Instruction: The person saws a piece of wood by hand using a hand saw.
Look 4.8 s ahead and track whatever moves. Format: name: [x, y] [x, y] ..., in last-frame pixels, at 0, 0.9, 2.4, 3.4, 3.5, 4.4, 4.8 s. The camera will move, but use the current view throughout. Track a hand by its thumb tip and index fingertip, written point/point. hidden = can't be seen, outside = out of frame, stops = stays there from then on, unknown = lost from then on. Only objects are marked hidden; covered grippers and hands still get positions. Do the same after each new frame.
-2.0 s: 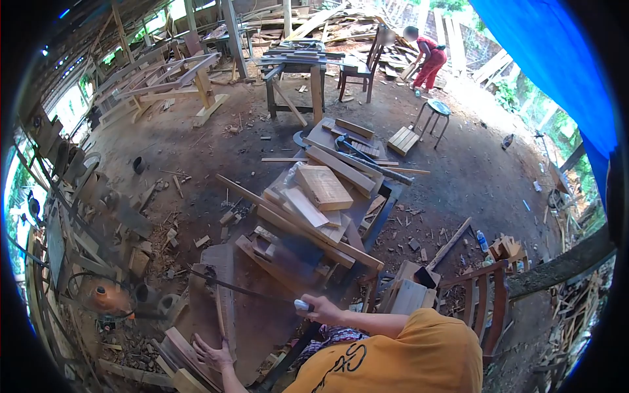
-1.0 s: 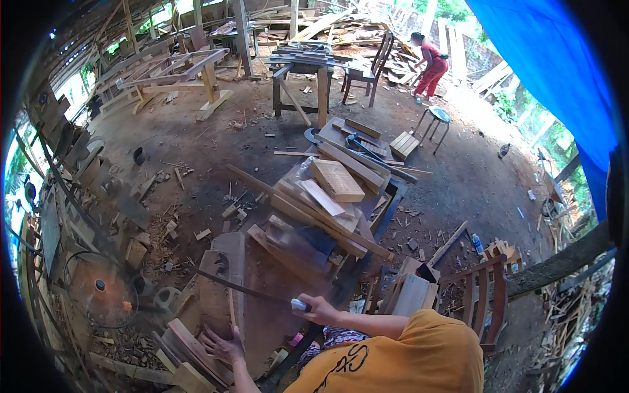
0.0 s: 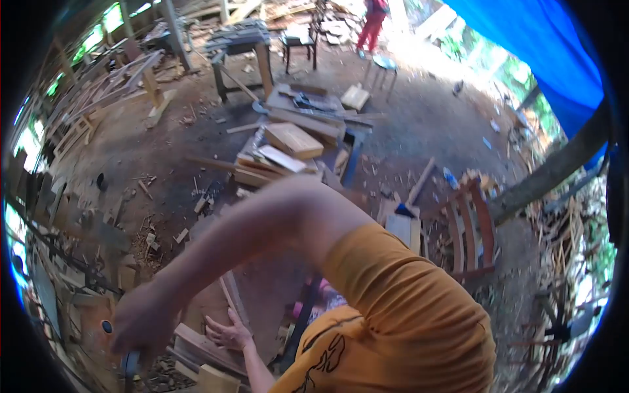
hand saw with white handle: [130, 365] [178, 335] [241, 258] [234, 265] [233, 270] [221, 296] [225, 296]
wide rough wooden plank: [218, 290] [205, 277] [214, 287] [215, 283] [216, 282] [211, 282] [211, 280]
left hand: [230, 311]/[206, 318] [231, 313]/[208, 319] [229, 313]/[203, 318] [218, 308]/[200, 301] [216, 307]/[199, 301] [203, 305]/[202, 308] [203, 304]/[203, 308]
right hand: [154, 367]/[139, 351] [210, 328]/[205, 317] [298, 265]/[298, 259] [293, 271]/[292, 262] [292, 275]/[290, 266] [271, 287]/[266, 279] [276, 288]/[268, 282]

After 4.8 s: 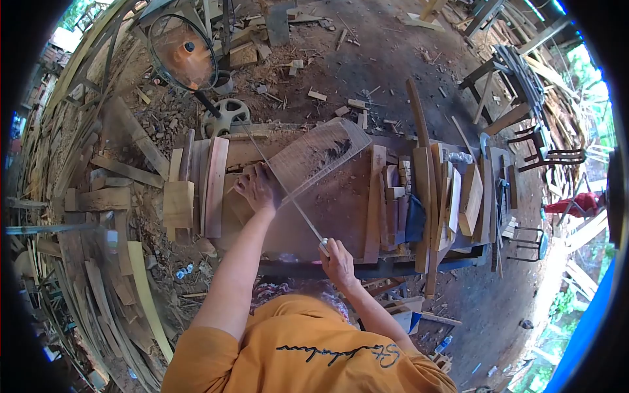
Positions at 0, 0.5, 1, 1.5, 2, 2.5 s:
hand saw with white handle: [288, 194] [280, 182] [267, 165] [265, 163] [274, 175] [287, 193]
right hand: [320, 249]/[325, 239] [314, 240]/[316, 228] [306, 227]/[309, 219] [305, 225]/[306, 213] [311, 235]/[314, 225] [321, 246]/[323, 238]

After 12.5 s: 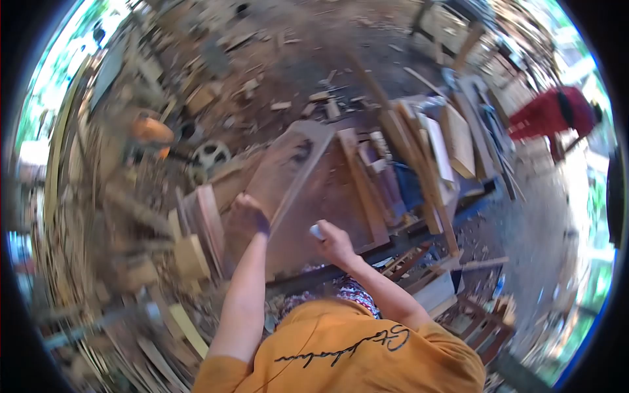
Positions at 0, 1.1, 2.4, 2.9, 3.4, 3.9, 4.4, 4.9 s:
hand saw with white handle: [293, 212] [264, 208] [273, 212] [284, 219] [281, 216] [274, 213] [258, 203] [249, 197]
right hand: [310, 235]/[316, 232] [313, 243]/[314, 236] [318, 245]/[319, 238] [326, 253]/[331, 247] [326, 250]/[328, 243] [317, 245]/[318, 237] [306, 237]/[308, 230] [300, 234]/[299, 225]

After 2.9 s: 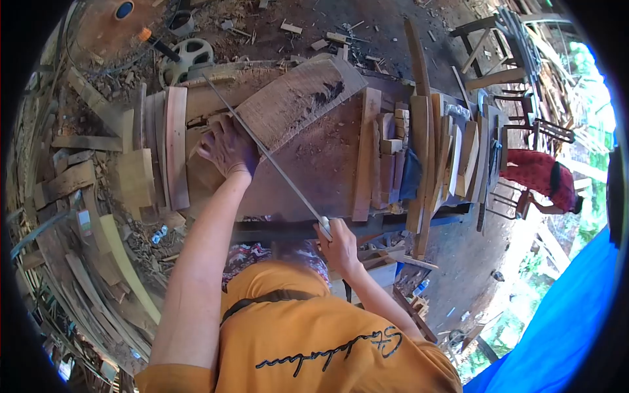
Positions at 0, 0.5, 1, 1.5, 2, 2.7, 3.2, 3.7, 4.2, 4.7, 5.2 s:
hand saw with white handle: [274, 163] [271, 158] [265, 152] [250, 133] [241, 122] [269, 162] [270, 163] [267, 155] [258, 143] [242, 123] [231, 107]
right hand: [312, 221]/[321, 216] [312, 217]/[318, 210] [305, 208]/[310, 200] [296, 196]/[302, 189] [290, 189]/[294, 179] [312, 225]/[319, 219] [312, 223]/[317, 214] [312, 218]/[319, 215] [298, 204]/[306, 201] [289, 187]/[297, 184] [278, 179]/[284, 171]

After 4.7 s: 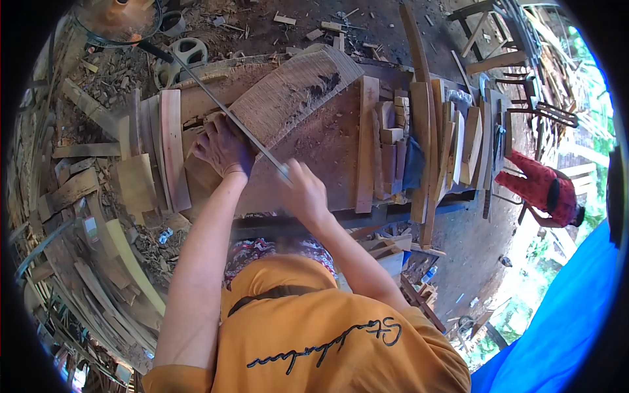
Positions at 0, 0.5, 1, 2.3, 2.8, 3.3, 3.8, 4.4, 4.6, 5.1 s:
hand saw with white handle: [236, 122] [223, 107] [313, 179] [363, 172] [337, 171] [335, 161] [311, 166] [273, 168] [253, 143] [241, 128]
wide rough wooden plank: [275, 105] [274, 104] [269, 111] [261, 118] [261, 118] [261, 118] [261, 118] [271, 108] stops
left hand: [230, 120]/[222, 117] [231, 118]/[223, 116] [218, 124]/[215, 117] [223, 190]/[202, 181] [200, 218]/[193, 218] [158, 185]/[118, 183] [179, 155]/[155, 148] [227, 117]/[222, 123] stops
right hand: [288, 184]/[295, 180] [276, 176]/[281, 168] [349, 257]/[358, 253] [373, 253]/[380, 250] [368, 249]/[374, 244] [361, 243]/[366, 238] [341, 250]/[348, 243] [310, 224]/[321, 216] [293, 200]/[303, 193] [282, 181]/[289, 172]

